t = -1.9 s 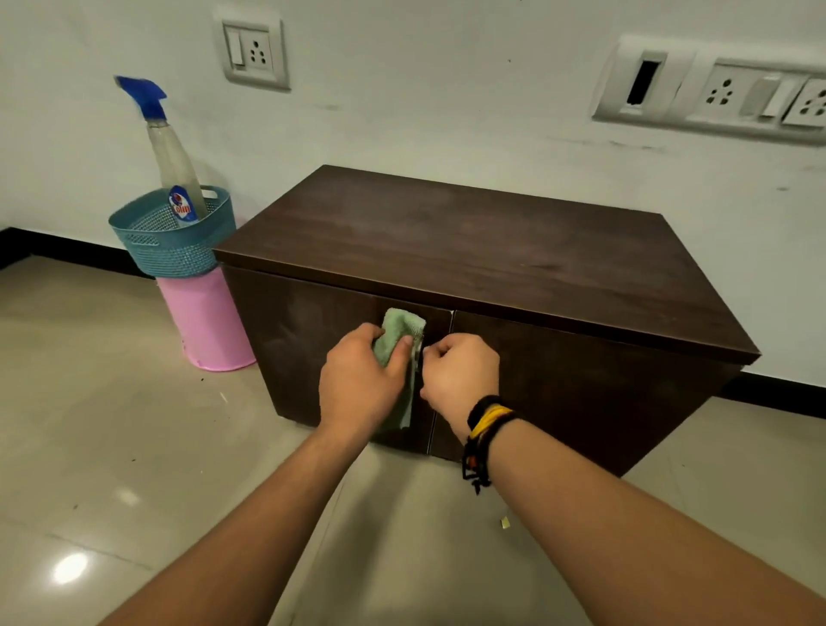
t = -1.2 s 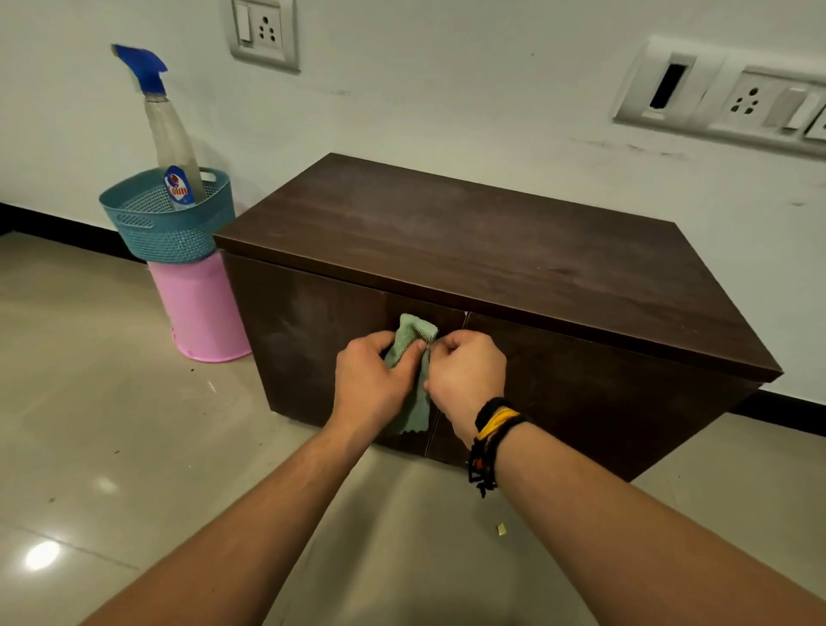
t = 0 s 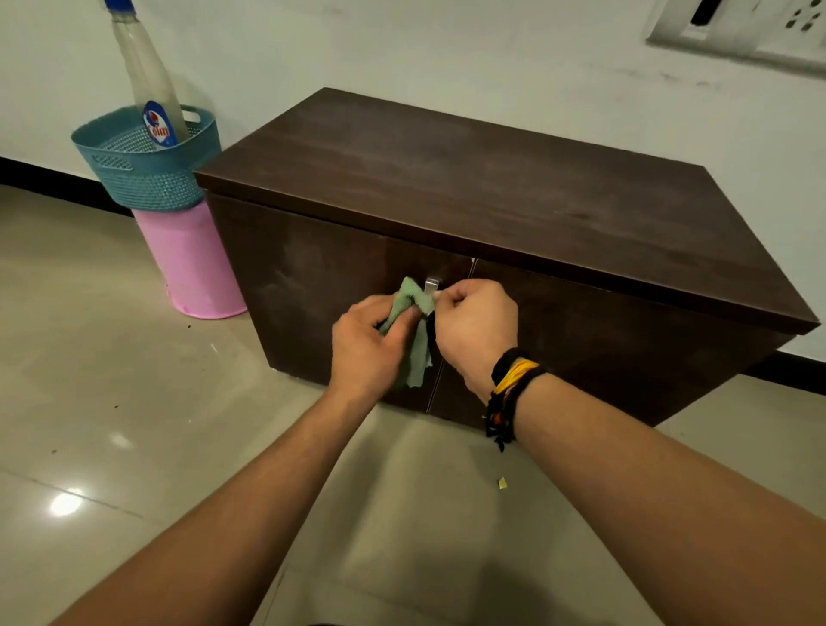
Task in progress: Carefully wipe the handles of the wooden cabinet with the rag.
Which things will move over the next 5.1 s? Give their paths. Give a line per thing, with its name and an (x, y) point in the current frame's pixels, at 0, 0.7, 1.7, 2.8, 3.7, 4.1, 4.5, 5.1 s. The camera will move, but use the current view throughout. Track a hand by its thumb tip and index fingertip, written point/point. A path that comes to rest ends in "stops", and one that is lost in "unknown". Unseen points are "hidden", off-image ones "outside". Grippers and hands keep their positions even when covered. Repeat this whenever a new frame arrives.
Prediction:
green rag: (413, 324) (417, 295) (414, 318) (460, 353) (478, 354) (483, 342) (482, 341) (480, 352)
left hand: (414, 310)/(416, 299) (422, 279)/(423, 278) (418, 318)/(419, 309) (465, 331)/(459, 348) (483, 334)/(481, 347) (486, 339)/(491, 346) (484, 339)/(492, 337) (481, 345)/(488, 338)
right hand: (446, 287)/(434, 301) (446, 289)/(435, 296) (445, 285)/(437, 300) (524, 315)/(522, 333) (509, 312)/(498, 321) stops

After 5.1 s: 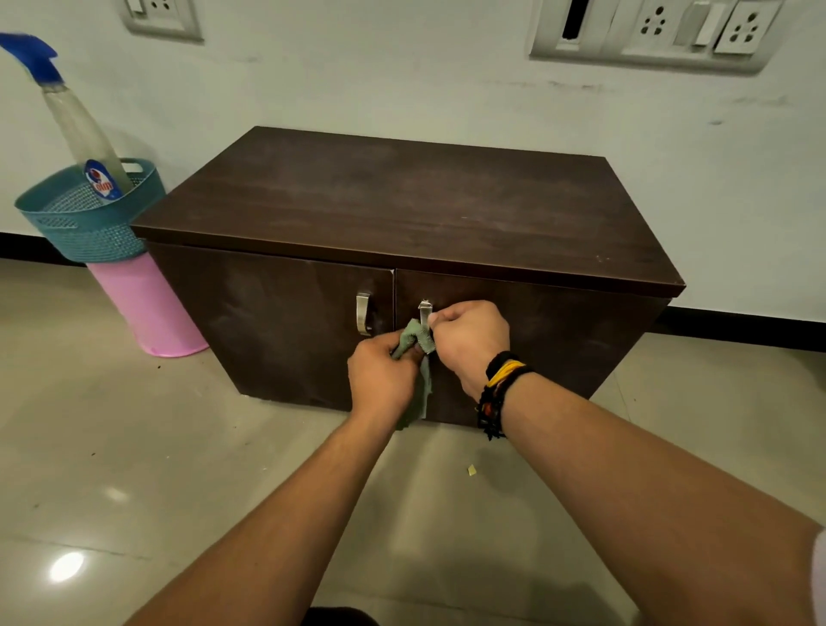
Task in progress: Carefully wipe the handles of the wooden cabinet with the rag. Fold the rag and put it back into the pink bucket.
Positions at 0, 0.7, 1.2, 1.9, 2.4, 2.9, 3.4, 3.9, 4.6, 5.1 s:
green rag: (417, 351) (419, 354) (417, 340) (418, 353) (403, 375) (365, 348) (289, 162) outside outside outside
left hand: (416, 344)/(423, 337) (419, 323)/(422, 340) (425, 337)/(429, 344) (421, 321)/(425, 337) (413, 358)/(413, 367) (354, 316)/(378, 296) (298, 14)/(318, 60) outside outside outside
right hand: (435, 310)/(429, 318) (438, 313)/(432, 313) (436, 311)/(434, 314) (441, 315)/(432, 315) (432, 313)/(430, 321) (351, 275)/(359, 281) (249, 56)/(299, 89) outside outside outside

